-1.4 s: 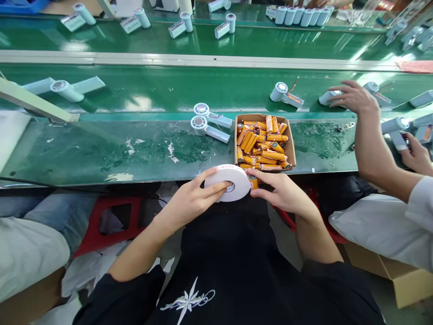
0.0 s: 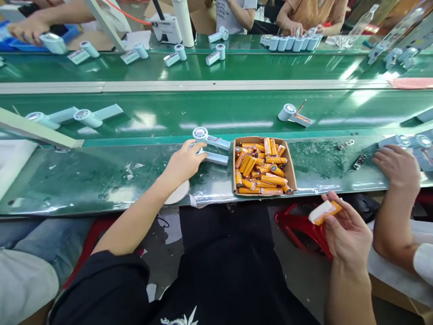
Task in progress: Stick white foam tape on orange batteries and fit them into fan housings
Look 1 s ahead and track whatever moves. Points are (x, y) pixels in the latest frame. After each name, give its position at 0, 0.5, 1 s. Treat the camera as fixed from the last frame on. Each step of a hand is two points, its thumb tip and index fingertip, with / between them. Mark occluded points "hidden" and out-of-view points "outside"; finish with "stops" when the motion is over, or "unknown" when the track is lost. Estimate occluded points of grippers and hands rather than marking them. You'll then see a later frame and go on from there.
orange battery with white tape: (325, 212) (260, 113) (238, 120)
light blue fan housing: (208, 156) (226, 119) (229, 120)
left hand: (200, 157)/(206, 159) (223, 122)/(224, 122) (230, 114)/(231, 116)
right hand: (323, 214)/(338, 198) (258, 120)/(261, 106) (237, 124)/(233, 119)

